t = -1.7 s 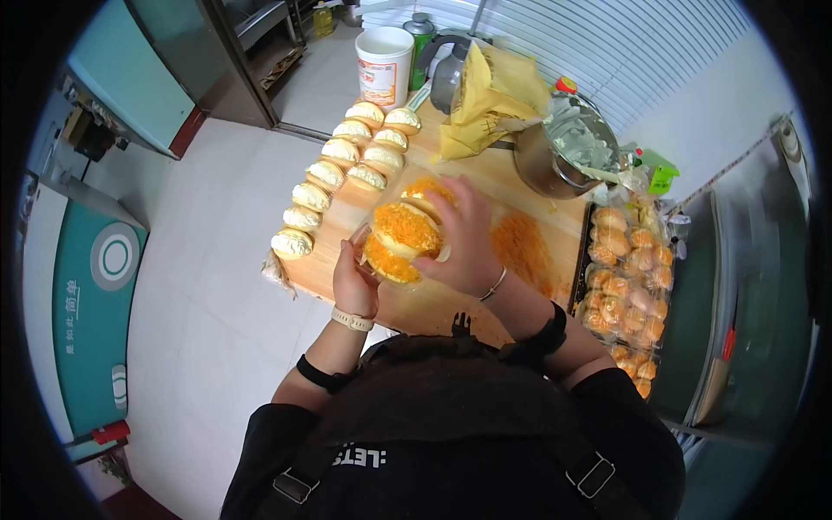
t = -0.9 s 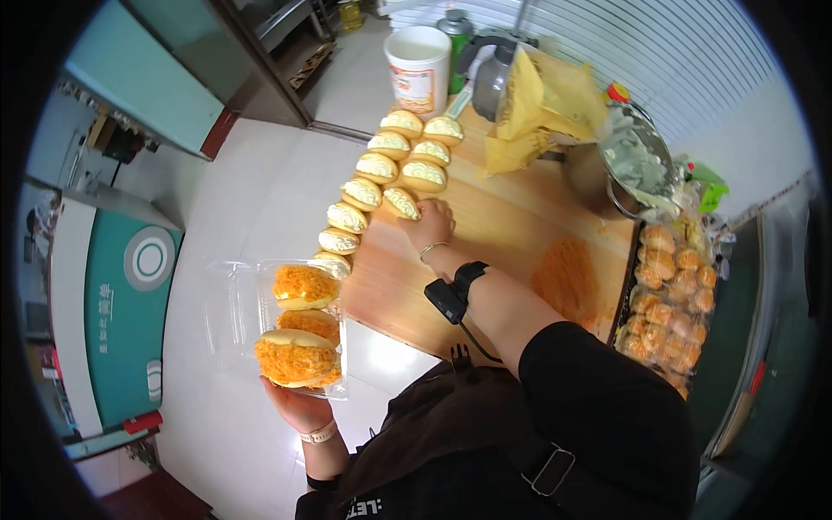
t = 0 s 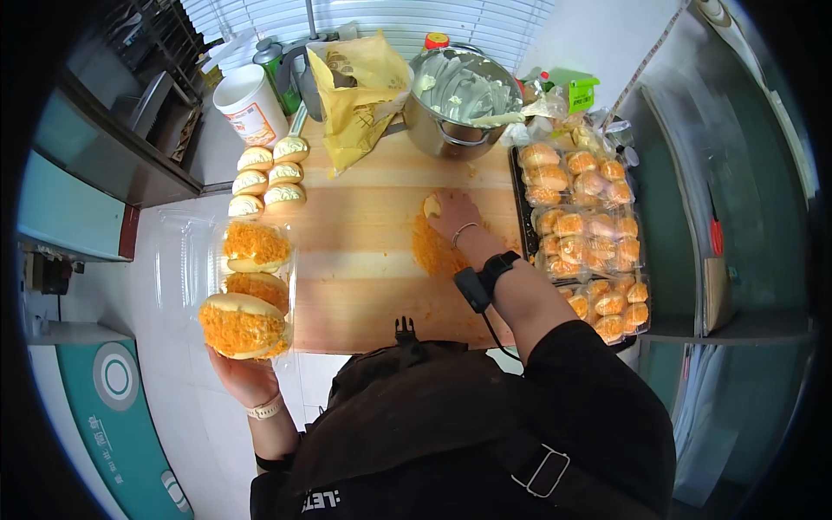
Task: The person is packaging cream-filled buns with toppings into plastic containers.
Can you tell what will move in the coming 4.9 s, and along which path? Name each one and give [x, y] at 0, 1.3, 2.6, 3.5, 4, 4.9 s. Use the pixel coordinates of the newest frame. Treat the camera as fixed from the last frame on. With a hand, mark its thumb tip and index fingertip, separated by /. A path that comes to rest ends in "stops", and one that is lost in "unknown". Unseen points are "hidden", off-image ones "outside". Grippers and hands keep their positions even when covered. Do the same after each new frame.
clear plastic clamshell container: [250, 291] [247, 300] [260, 319] [304, 266] [309, 271] [328, 263]
cream-filled bun: [434, 207] [447, 220] [235, 279] [314, 227] [316, 238] [338, 238]
floss-topped bun: [244, 325] [243, 328] [263, 324] [304, 274] [307, 284] [321, 268]
left hand: [209, 343]/[217, 310] [210, 351]/[217, 317] [229, 345]/[243, 312] [262, 294]/[260, 270] [287, 319]/[252, 287] [282, 289]/[298, 286]
right hand: [437, 214]/[443, 192] [447, 225]/[459, 207] [270, 287]/[262, 243] [369, 198]/[335, 197] [384, 189]/[338, 211] [379, 228]/[368, 219]

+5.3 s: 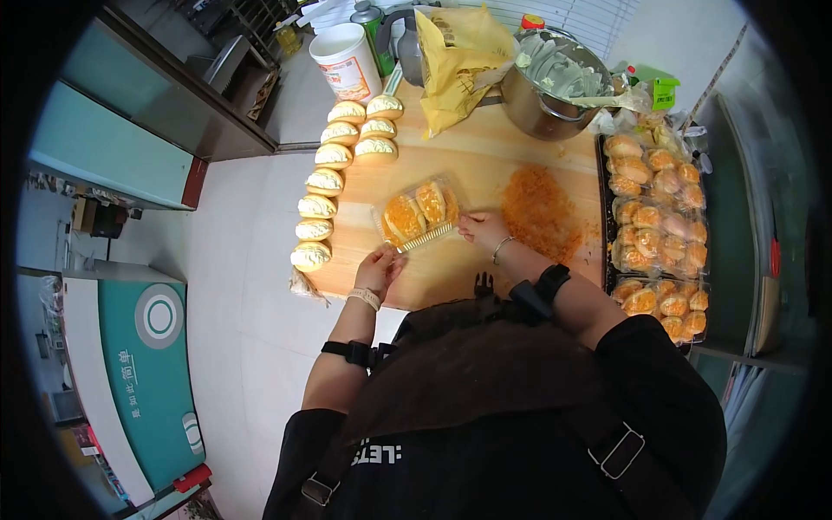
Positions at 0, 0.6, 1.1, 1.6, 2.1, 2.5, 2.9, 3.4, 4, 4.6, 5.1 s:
clear plastic clamshell container: [417, 214] [418, 213] [418, 213] [420, 211] [419, 209] [420, 209] [444, 178] [477, 137] stops
clear plastic clamshell container: hidden hidden hidden hidden hidden hidden hidden hidden [649, 233] [672, 232] [607, 301]
cream-filled bun: [430, 203] [432, 201] [432, 202] [433, 202] [432, 200] [432, 200] [458, 168] [491, 130] stops
floss-topped bun: [404, 217] [404, 215] [404, 215] [405, 213] [405, 210] [403, 210] [430, 177] [465, 135] stops
left hand: [389, 249]/[393, 249] [393, 246]/[394, 250] [392, 248]/[390, 248] [391, 248]/[390, 246] [390, 245]/[391, 243] [386, 239]/[383, 241] [397, 231]/[400, 227] [440, 292]/[432, 261] [455, 278]/[445, 249] [669, 246]/[661, 249] [552, 361]/[550, 358]
right hand: [460, 218]/[459, 219] [461, 218]/[460, 220] [463, 220]/[463, 219] [463, 224]/[464, 222] [463, 220]/[464, 221] [461, 222]/[460, 225] [488, 186]/[483, 188] [499, 267]/[495, 264] [579, 410]/[571, 414] [580, 469]/[575, 469] [654, 364]/[645, 338]

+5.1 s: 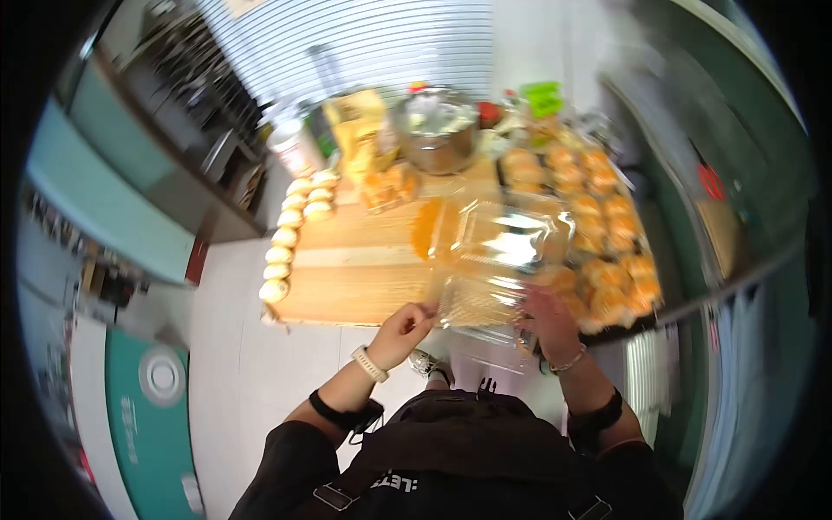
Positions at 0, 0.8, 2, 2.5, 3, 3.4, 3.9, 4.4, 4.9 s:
clear plastic clamshell container: [494, 276] [229, 364] [275, 235] [270, 243] [271, 242] [279, 235] [344, 234] [328, 245] [304, 256]
cream-filled bun: [317, 211] [315, 209] [427, 196] [425, 201] [434, 236] [459, 224] [357, 191] [317, 262] [300, 272]
left hand: [425, 321]/[425, 320] [219, 382]/[223, 372] [253, 255]/[263, 245] [247, 265]/[254, 252] [252, 263]/[259, 254] [256, 256]/[266, 243] [305, 238]/[320, 239] [282, 255]/[295, 250] [269, 273]/[280, 266]
right hand: [525, 300]/[517, 284] [317, 223]/[334, 192] [426, 202]/[438, 188] [422, 209]/[435, 195] [436, 241]/[444, 223] [466, 216]/[469, 210] [367, 170]/[349, 180] [307, 242]/[317, 245] [288, 255]/[296, 262]

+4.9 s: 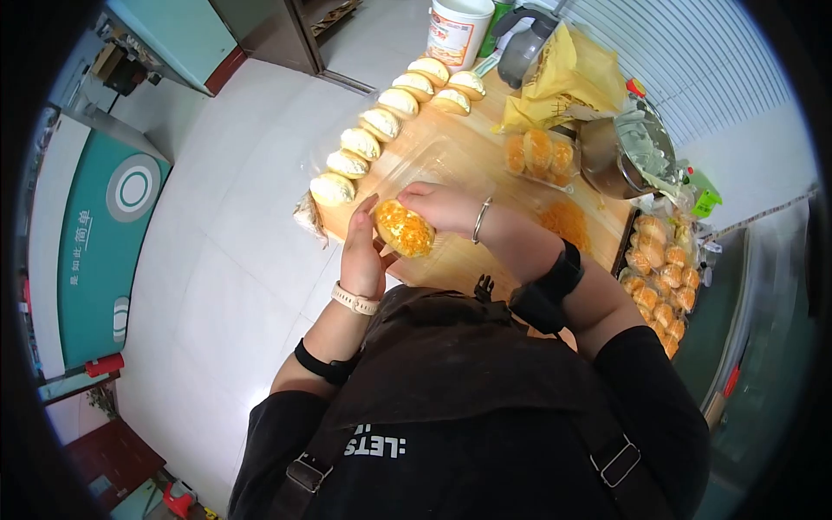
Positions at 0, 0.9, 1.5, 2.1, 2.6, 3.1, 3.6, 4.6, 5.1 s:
clear plastic clamshell container: [406, 188] [224, 290] [279, 182] [297, 156] [294, 162] [302, 176] [299, 170] [346, 158] [475, 173]
cream-filled bun: [403, 229] [261, 319] [300, 246] [319, 233] [309, 236] [310, 242] [310, 240] [343, 230] [458, 211]
cream-filled bun: [331, 190] [335, 185] [589, 295] [591, 285] [597, 225] [601, 258] [568, 237] [593, 269] [588, 188]
left hand: [358, 214]/[372, 198] [233, 350]/[225, 326] [252, 273]/[249, 231] [263, 253]/[269, 206] [250, 253]/[257, 206] [254, 252]/[266, 209] [253, 245]/[265, 204] [277, 227]/[297, 189] [412, 179]/[435, 168]
right hand: [399, 195]/[399, 203] [333, 200]/[356, 174] [572, 306]/[591, 290] [600, 289]/[595, 276] [604, 216]/[594, 212] [601, 251]/[597, 243] [556, 247]/[568, 228] [586, 267]/[605, 264] [607, 164]/[567, 154]

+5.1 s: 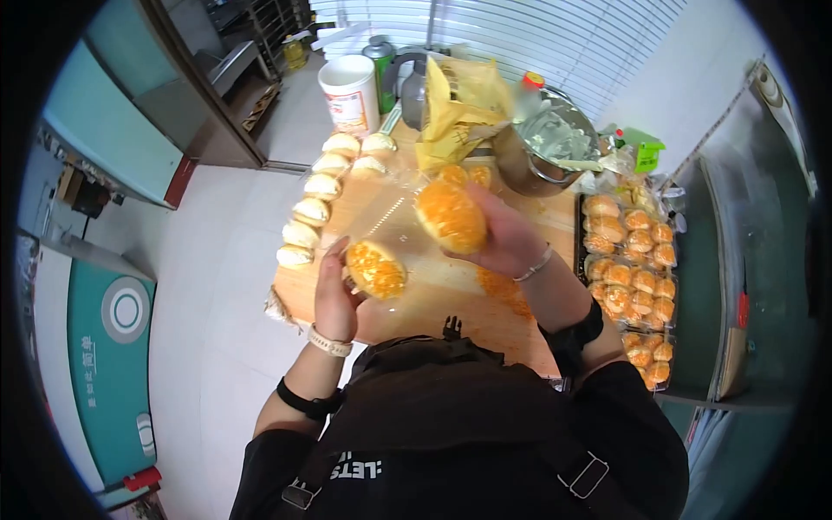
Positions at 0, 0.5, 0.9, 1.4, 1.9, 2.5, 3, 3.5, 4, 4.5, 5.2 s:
clear plastic clamshell container: [380, 234] [358, 246] [248, 286] [217, 371] [218, 347] [218, 306] [218, 307] [205, 304] [219, 301] [241, 294] [359, 270]
cream-filled bun: [376, 269] [363, 280] [272, 327] [252, 399] [247, 384] [242, 356] [241, 358] [235, 354] [244, 352] [265, 345] [358, 320]
cream-filled bun: [450, 216] [378, 243] [264, 282] [231, 360] [230, 342] [243, 303] [244, 304] [232, 300] [246, 297] [273, 291] [384, 279]
cream-filled bun: [295, 256] [295, 256] [295, 256] [299, 253] [368, 270] [498, 285] [488, 262] [546, 260] [514, 278] [543, 269] [410, 245]
left hand: [329, 257]/[349, 240] [311, 277]/[329, 257] [227, 349]/[229, 324] [217, 417]/[213, 398] [216, 405]/[211, 380] [205, 385]/[203, 348] [203, 388]/[201, 350] [200, 385]/[196, 347] [207, 384]/[205, 345] [219, 374]/[224, 334] [303, 325]/[321, 296]
right hand: [474, 183]/[439, 191] [369, 219]/[380, 214] [337, 186]/[354, 167] [303, 269]/[319, 246] [371, 283]/[384, 268] [497, 292]/[504, 272] [488, 264]/[496, 257] [562, 251]/[546, 245] [510, 284]/[525, 268] [559, 260]/[551, 250] [394, 230]/[409, 197]

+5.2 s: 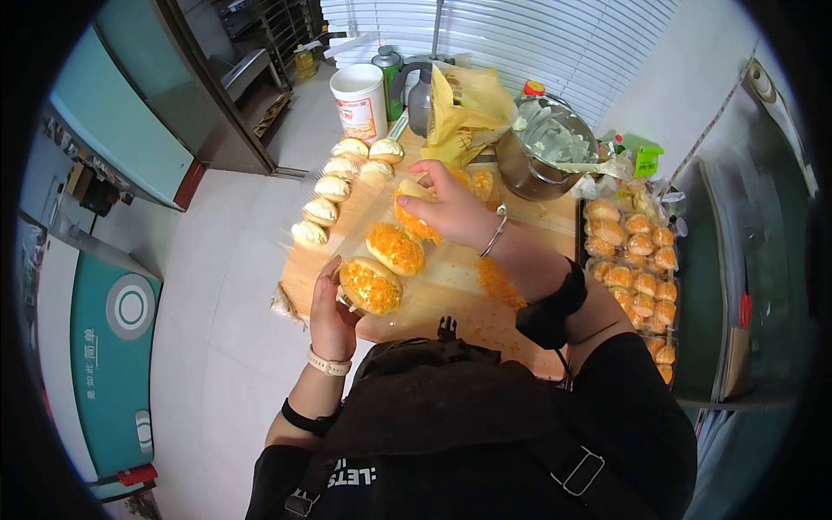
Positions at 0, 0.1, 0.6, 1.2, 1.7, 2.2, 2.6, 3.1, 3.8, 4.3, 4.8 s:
clear plastic clamshell container: [374, 244] [370, 243] [358, 245] [346, 243] [395, 273] [396, 266] stops
cream-filled bun: [370, 286] [366, 284] [362, 282] [351, 283] [376, 304] stops
cream-filled bun: [395, 248] [388, 246] [378, 243] [362, 244] [407, 289] stops
cream-filled bun: [416, 212] [409, 209] [390, 209] [372, 215] [434, 280] [427, 284] stops
cream-filled bun: [309, 234] [309, 234] [309, 234] [309, 234] [309, 234] [309, 234] [312, 232] [407, 237] [487, 246] [489, 265] [513, 271]
orange meat floss topping: [498, 282] [498, 282] [498, 282] [498, 282] [498, 282] [498, 282] [498, 282] [498, 282] [498, 282] [497, 251] [531, 262]
left hand: [324, 277]/[341, 258] [319, 279]/[335, 260] [315, 282]/[329, 261] [303, 290]/[314, 265] [347, 282]/[365, 275] [308, 258]/[294, 239] [309, 245]/[295, 208] [397, 258]/[393, 240] [469, 262]/[467, 244] [456, 279]/[456, 266] [491, 264]/[501, 266]
right hand: [404, 197]/[417, 177] [398, 202]/[416, 177] [388, 215]/[400, 188] [380, 221]/[392, 188] [441, 243]/[424, 252] [451, 255]/[451, 257] [459, 264]/[458, 262] [432, 272]/[427, 251] [499, 290]/[525, 261] [491, 267]/[495, 234] [540, 252]/[535, 240]

